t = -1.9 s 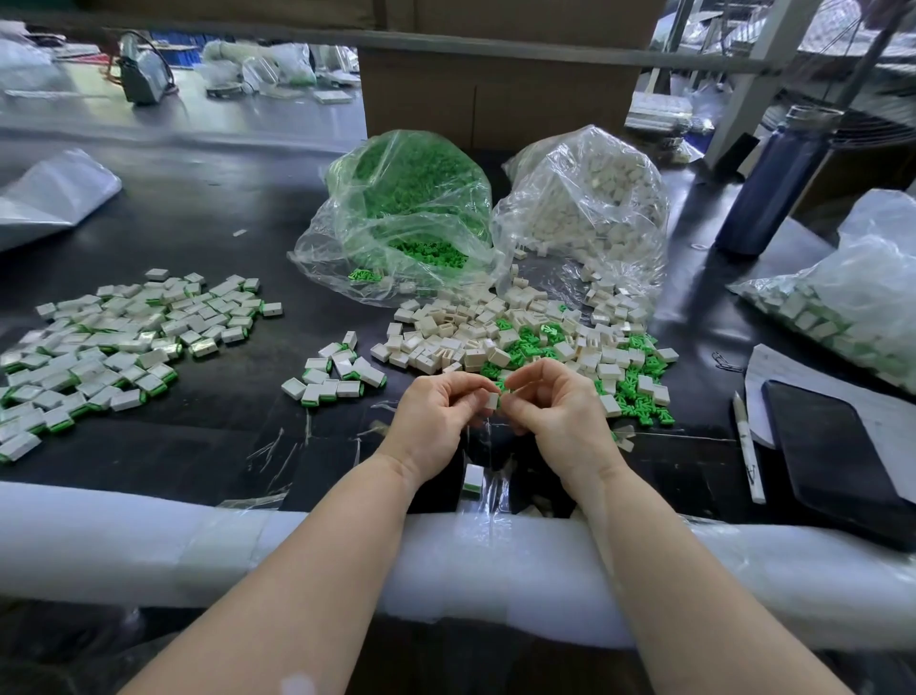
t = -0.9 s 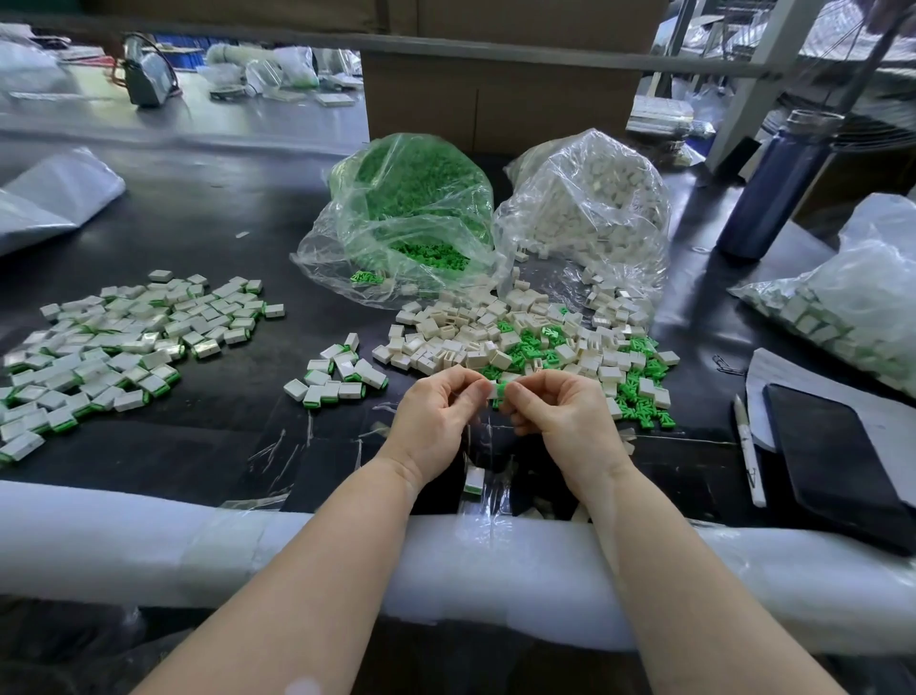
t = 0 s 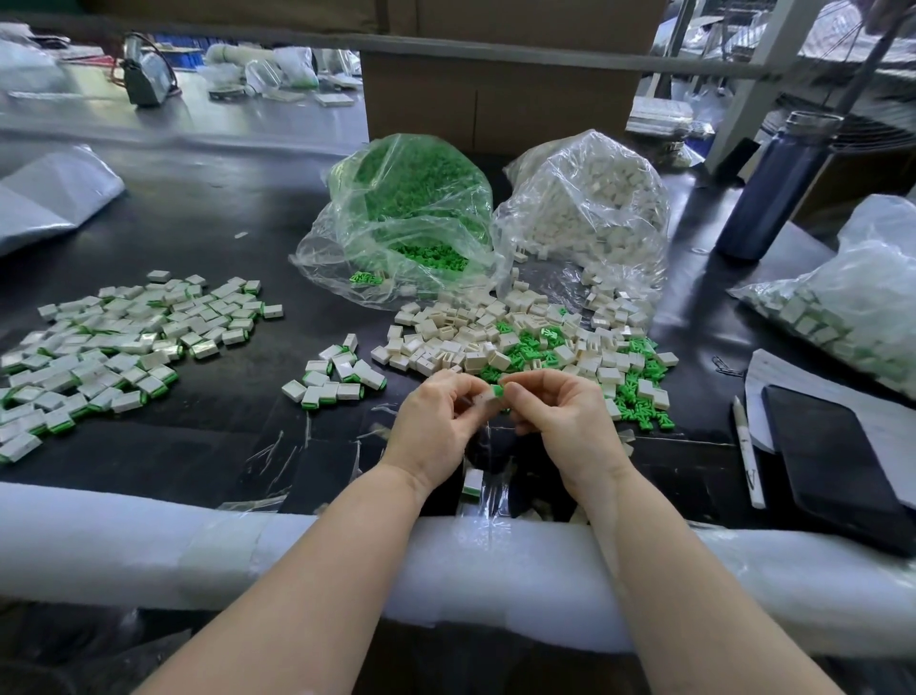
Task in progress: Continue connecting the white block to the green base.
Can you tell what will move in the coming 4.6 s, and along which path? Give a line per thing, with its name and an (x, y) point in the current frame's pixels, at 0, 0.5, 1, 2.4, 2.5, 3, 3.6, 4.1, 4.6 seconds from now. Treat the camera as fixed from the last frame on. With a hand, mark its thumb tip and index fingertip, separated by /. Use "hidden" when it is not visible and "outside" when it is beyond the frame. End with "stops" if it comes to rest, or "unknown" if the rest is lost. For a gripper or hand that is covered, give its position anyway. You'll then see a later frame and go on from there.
left hand: (501, 399)/(498, 395) (487, 395)/(494, 394) (491, 399)/(495, 397) (500, 394)/(507, 393) (498, 396)/(503, 394) (492, 393)/(502, 390) (501, 413)/(517, 406) stops
right hand: (500, 387)/(498, 385) (499, 389)/(497, 395) (500, 395)/(498, 404) (500, 386)/(498, 395) (497, 388)/(498, 395) (499, 378)/(490, 383) (489, 388)/(476, 406) stops

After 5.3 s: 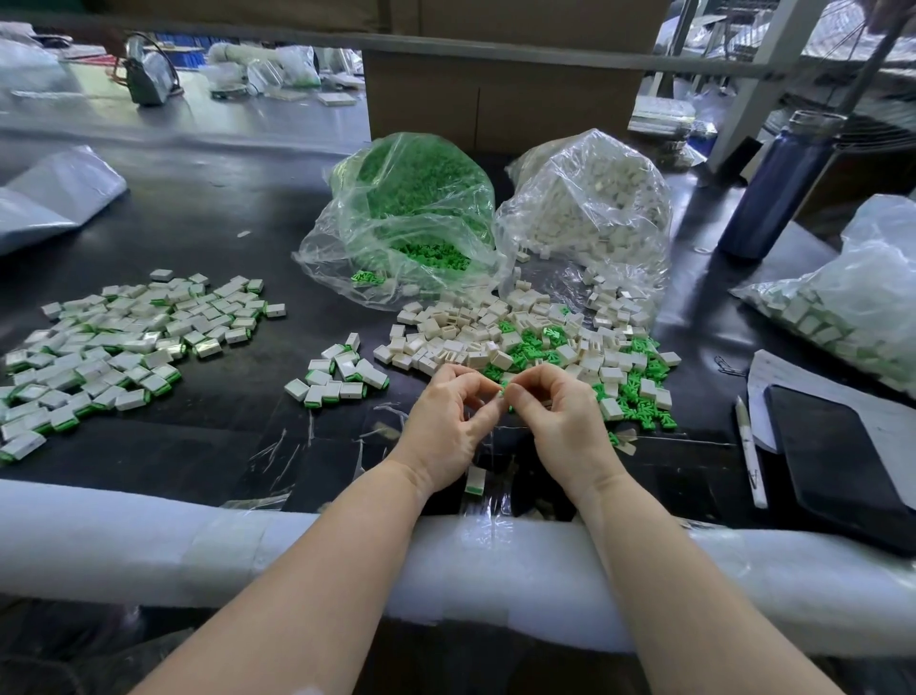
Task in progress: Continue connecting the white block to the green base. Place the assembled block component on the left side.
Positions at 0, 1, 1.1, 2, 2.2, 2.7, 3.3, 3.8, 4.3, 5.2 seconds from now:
white block: (502, 397) hidden hidden (393, 389) stops
green base: (504, 387) hidden hidden (397, 395) stops
white block: hidden hidden hidden (506, 405) (494, 406) (487, 402) (487, 390) (495, 393) stops
left hand: (509, 394)/(505, 396) (420, 384)/(413, 357) (426, 384)/(431, 362) (502, 403)/(517, 371) (500, 407)/(503, 385) (491, 397)/(498, 386) (490, 385)/(499, 372) (491, 389)/(498, 389) (489, 394)/(505, 392) (502, 409)/(509, 387)
right hand: (506, 386)/(503, 390) (530, 386)/(521, 383) (520, 390)/(511, 373) (533, 377)/(521, 369) (525, 382)/(510, 381) (524, 390)/(508, 389) (513, 383)/(511, 375) (503, 389)/(503, 388) stops

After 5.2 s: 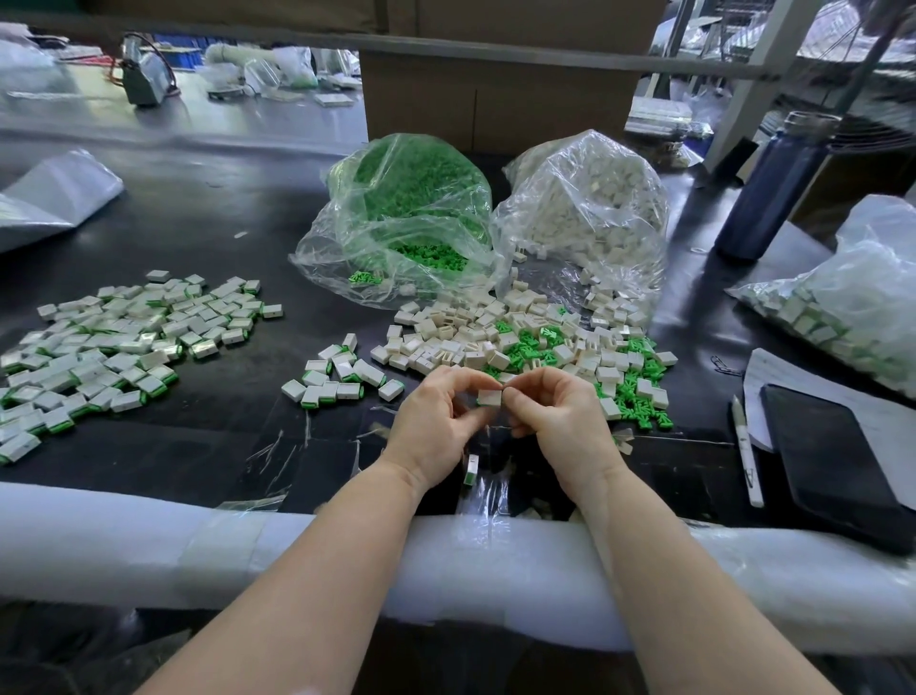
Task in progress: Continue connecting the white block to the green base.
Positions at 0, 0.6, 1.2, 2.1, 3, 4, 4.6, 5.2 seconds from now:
left hand: (499, 409)/(506, 387) (492, 397)/(502, 396) (493, 403)/(503, 397) (506, 419)/(520, 407) (507, 417)/(516, 407) (507, 417)/(518, 407) (509, 423)/(518, 415) (497, 397)/(500, 392)
right hand: (503, 392)/(501, 391) (500, 393)/(498, 400) (489, 394)/(494, 399) (488, 397)/(479, 406) (487, 398)/(478, 408) (487, 396)/(478, 408) (488, 402)/(483, 415) (498, 391)/(497, 386)

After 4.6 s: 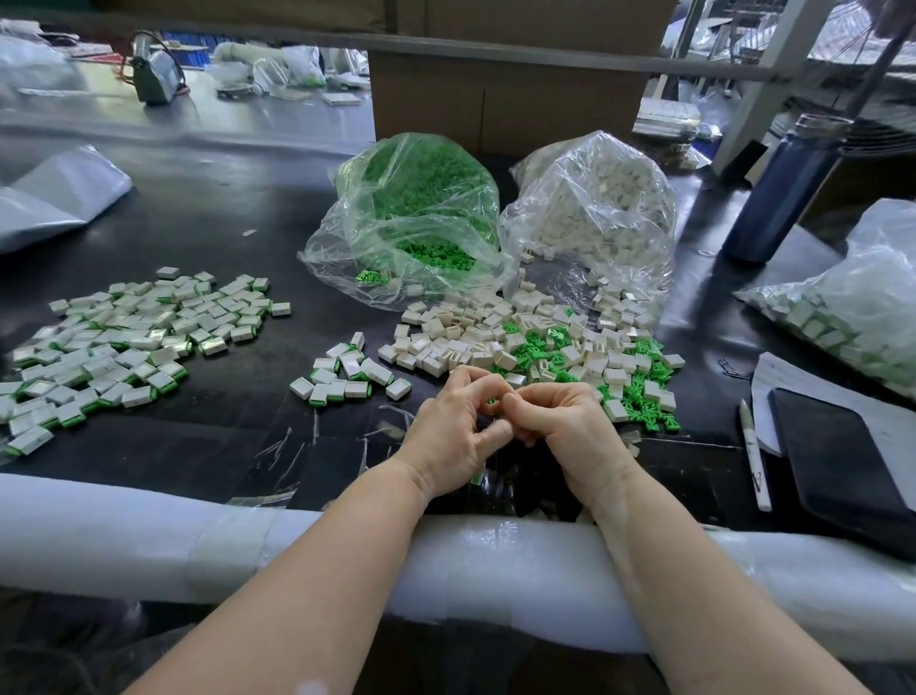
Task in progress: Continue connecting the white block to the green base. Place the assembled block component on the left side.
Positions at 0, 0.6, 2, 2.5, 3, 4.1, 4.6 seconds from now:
white block: hidden (500, 392) hidden (378, 382) stops
green base: hidden (502, 388) hidden (380, 389) stops
white block: hidden hidden hidden hidden (479, 386) (495, 391) (497, 397)
left hand: (516, 424)/(526, 415) (505, 397)/(507, 393) (426, 381)/(420, 354) (472, 390)/(480, 379) (474, 381)/(477, 370) (487, 388)/(503, 378) (491, 390)/(506, 382)
right hand: (495, 402)/(491, 415) (506, 391)/(505, 386) (534, 386)/(527, 362) (523, 377)/(523, 377) (499, 390)/(487, 370) (509, 389)/(513, 386) (506, 393)/(507, 394)

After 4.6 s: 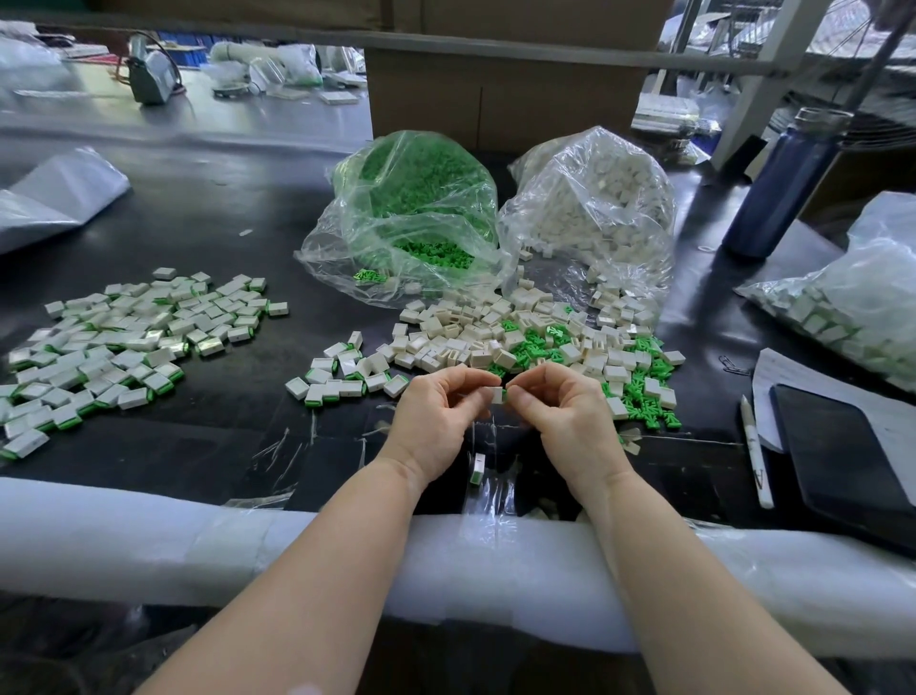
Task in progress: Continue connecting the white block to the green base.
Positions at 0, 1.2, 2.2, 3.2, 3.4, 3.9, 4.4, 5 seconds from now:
left hand: (489, 389)/(504, 380) (490, 380)/(497, 394) (501, 394)/(501, 390) (504, 400)/(507, 398) (501, 400)/(506, 398) (504, 401)/(511, 392) (512, 407)/(520, 399) (508, 417)/(521, 408)
right hand: (505, 391)/(506, 393) (506, 385)/(504, 396) (505, 389)/(505, 387) (502, 389)/(501, 394) (498, 391)/(497, 396) (499, 380)/(482, 400) stops

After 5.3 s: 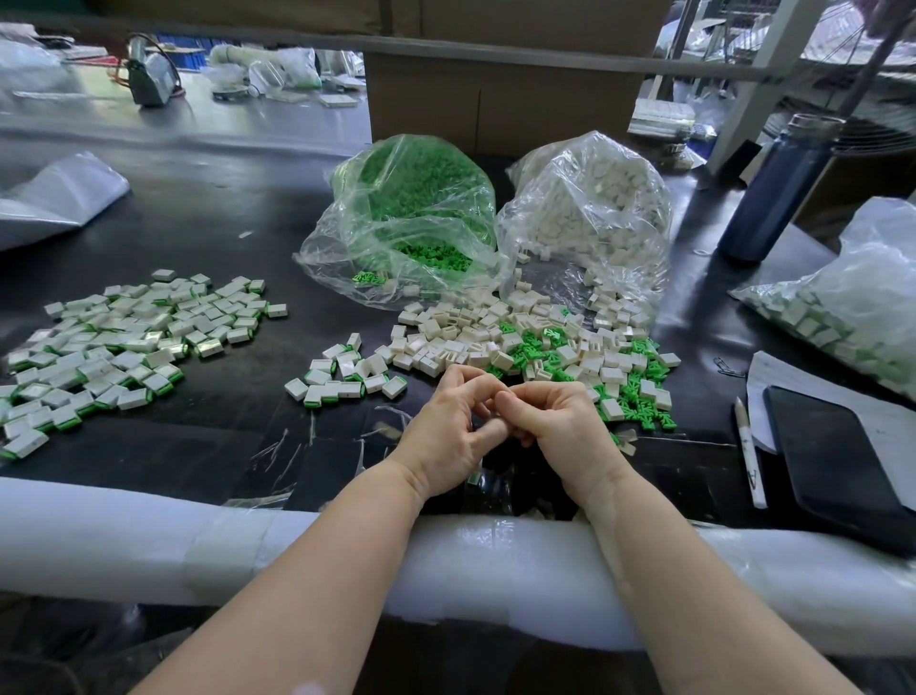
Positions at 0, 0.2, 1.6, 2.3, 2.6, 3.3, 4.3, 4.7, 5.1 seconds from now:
left hand: (509, 417)/(519, 409) (508, 418)/(521, 410) (492, 395)/(492, 391) (500, 395)/(497, 384) (508, 403)/(500, 390) (507, 405)/(503, 394) (487, 394)/(482, 381) (479, 386)/(477, 381) (402, 377)/(397, 361)
right hand: (489, 398)/(482, 407) (490, 395)/(484, 408) (494, 399)/(498, 395) (506, 388)/(499, 390) (508, 389)/(499, 394) (513, 387)/(500, 391) (506, 387)/(501, 383) (508, 384)/(505, 379) (562, 369)/(556, 368)

